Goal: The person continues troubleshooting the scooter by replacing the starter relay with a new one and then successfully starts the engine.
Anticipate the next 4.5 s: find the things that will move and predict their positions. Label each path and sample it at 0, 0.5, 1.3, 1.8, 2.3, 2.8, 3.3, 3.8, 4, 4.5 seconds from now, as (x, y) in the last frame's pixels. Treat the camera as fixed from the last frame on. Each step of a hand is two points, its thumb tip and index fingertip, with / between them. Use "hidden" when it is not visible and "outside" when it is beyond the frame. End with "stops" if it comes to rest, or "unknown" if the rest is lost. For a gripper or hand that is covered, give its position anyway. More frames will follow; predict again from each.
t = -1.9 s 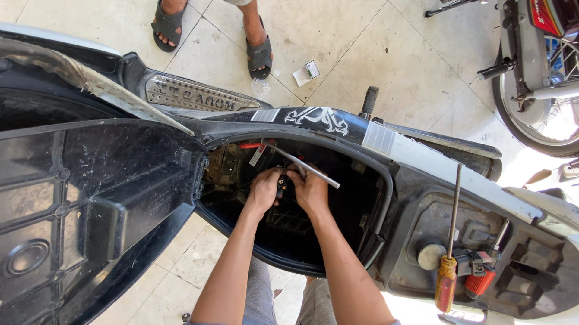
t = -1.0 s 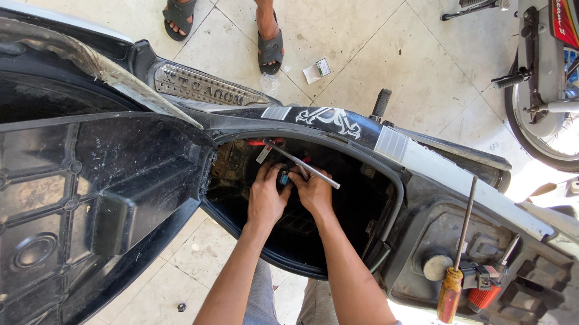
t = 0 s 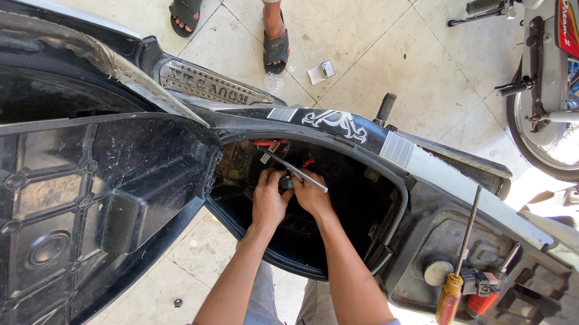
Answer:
metal T-handle socket wrench: (296, 171) (302, 169) (302, 166) (302, 166) (381, 183) (372, 173) (371, 178) (362, 179) stops
small black and blue starter relay: (286, 182) (288, 182) (290, 182) (289, 182) (287, 179) (289, 178) (290, 179) (290, 181) (291, 182) (295, 189)
left hand: (293, 195)/(284, 177) (295, 193)/(285, 178) (295, 194)/(287, 178) (295, 194)/(287, 177) (293, 185)/(291, 174) (294, 185)/(296, 175) (293, 184)/(295, 175) (296, 188)/(297, 178) (296, 189)/(296, 179) (301, 197)/(302, 186)
right hand: (293, 180)/(292, 182) (299, 180)/(298, 181) (294, 172)/(296, 184) (293, 169)/(296, 180) (395, 191)/(401, 178) (389, 179)/(396, 170) (386, 184)/(394, 175) (368, 183)/(385, 177) (363, 180)/(377, 175) (363, 181)/(374, 175)

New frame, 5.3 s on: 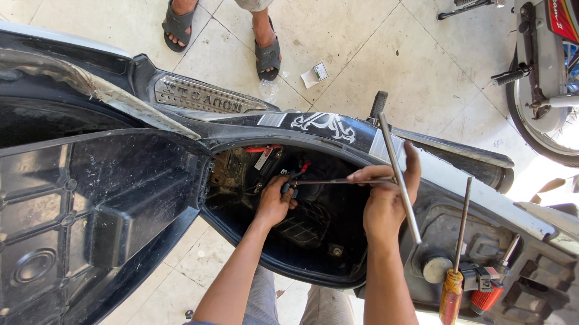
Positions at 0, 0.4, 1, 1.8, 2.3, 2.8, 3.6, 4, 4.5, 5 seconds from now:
metal T-handle socket wrench: (357, 181) (356, 186) (391, 226) (339, 225) (329, 193) (307, 256) (271, 243) stops
small black and blue starter relay: (288, 188) (288, 188) (283, 187) (295, 181) (288, 170) (288, 181) (299, 195) (290, 188) (289, 192) (295, 180)
left hand: (291, 192)/(293, 183) (288, 191)/(294, 183) (286, 193)/(288, 183) (305, 189)/(294, 174) (300, 177)/(297, 168) (298, 193)/(291, 178) (310, 207)/(301, 191) (298, 197)/(286, 183) (292, 204)/(286, 193) (305, 191)/(290, 179)
right hand: (394, 184)/(408, 151) (392, 180)/(371, 179) (426, 242)/(404, 225) (334, 227)/(344, 200) (313, 177)/(308, 173) (312, 247)/(289, 236) (301, 161)/(300, 166) (299, 166)/(295, 169) (301, 160)/(295, 158) (300, 171)/(295, 169)

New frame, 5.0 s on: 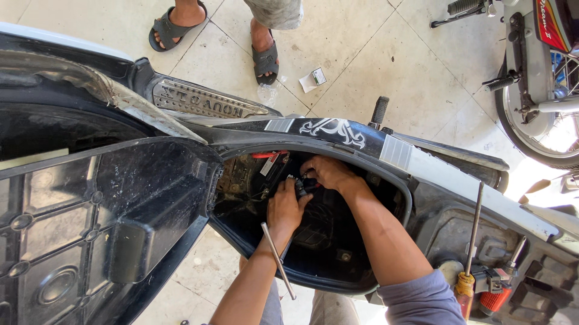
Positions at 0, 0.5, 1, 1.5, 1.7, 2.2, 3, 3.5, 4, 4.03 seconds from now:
left hand: (311, 198)/(296, 186) (305, 208)/(293, 194) (308, 196)/(299, 179) (303, 189)/(290, 178) (303, 189)/(290, 178) (304, 189)/(287, 179) (304, 202)/(297, 185) stops
right hand: (305, 178)/(300, 176) (307, 173)/(300, 169) (308, 173)/(298, 168) (307, 182)/(305, 183) (306, 172)/(304, 178) (314, 179)/(312, 184) (305, 182)/(308, 187) (302, 182)/(309, 184) stops

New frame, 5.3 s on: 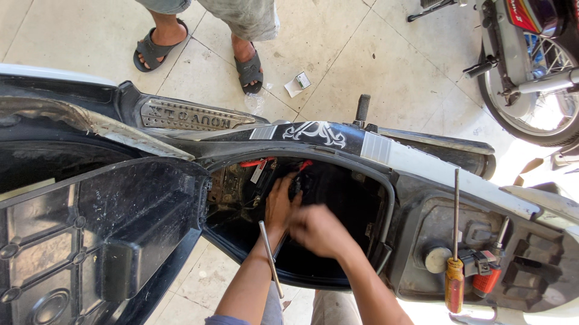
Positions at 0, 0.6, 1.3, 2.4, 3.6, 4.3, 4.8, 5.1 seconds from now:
metal T-handle socket wrench: (276, 251) (283, 243) (384, 174) (364, 163) (325, 171) (314, 177) (318, 174) (323, 185)
small black and blue starter relay: (296, 186) (295, 187) (297, 186) (306, 193) stops
left hand: (299, 197)/(296, 178) (300, 195)/(297, 185) (301, 200)/(288, 174) (314, 206)/(303, 196) (313, 203)/(300, 180) stops
right hand: (298, 235)/(289, 235) (286, 264)/(287, 264) (467, 162)/(438, 140) (422, 154)/(396, 132) (334, 156)/(313, 148) (313, 183)/(313, 179) (309, 188)/(309, 188) (310, 187)/(313, 184)

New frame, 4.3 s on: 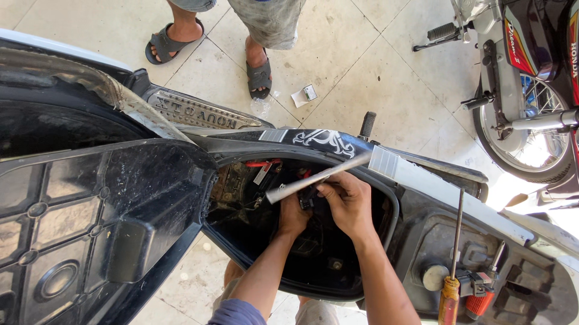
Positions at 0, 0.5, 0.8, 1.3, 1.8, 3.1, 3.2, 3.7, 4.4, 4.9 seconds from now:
metal T-handle socket wrench: (318, 182) (324, 180) (327, 191) (333, 187) (328, 188) (355, 199) (360, 195) (331, 189) (325, 192) (358, 242)
left hand: (311, 212)/(301, 187) (308, 213)/(301, 188) (309, 213)/(301, 189) (309, 213)/(302, 188) (310, 211)/(302, 186) (315, 213)/(306, 198) (318, 213)/(308, 198) (314, 211)/(307, 199) (316, 205)/(309, 199) (313, 207)/(306, 194)
right hand: (320, 188)/(320, 183) (316, 191)/(316, 191) (318, 190)/(321, 188) (321, 191)/(320, 189) (321, 192)/(321, 190) (368, 204)/(381, 201) (381, 196)/(384, 197) (344, 185)/(341, 189) (330, 194)/(338, 190) (372, 253)/(373, 243)

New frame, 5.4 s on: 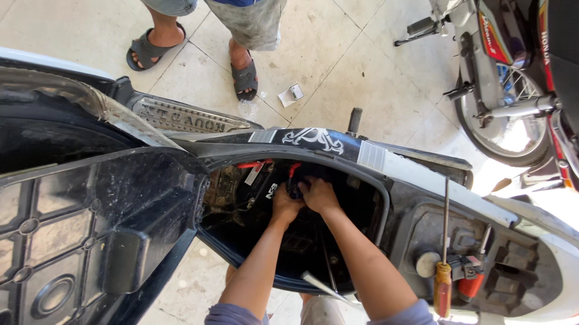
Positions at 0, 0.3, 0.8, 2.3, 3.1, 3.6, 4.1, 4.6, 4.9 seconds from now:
left hand: (308, 202)/(299, 191) (306, 209)/(299, 196) (304, 209)/(290, 191) (295, 194)/(286, 179) (301, 188)/(291, 174) stops
right hand: (298, 186)/(305, 182) (308, 186)/(310, 186) (308, 183)/(307, 188) (286, 175)/(292, 175) (295, 175)/(297, 172) stops

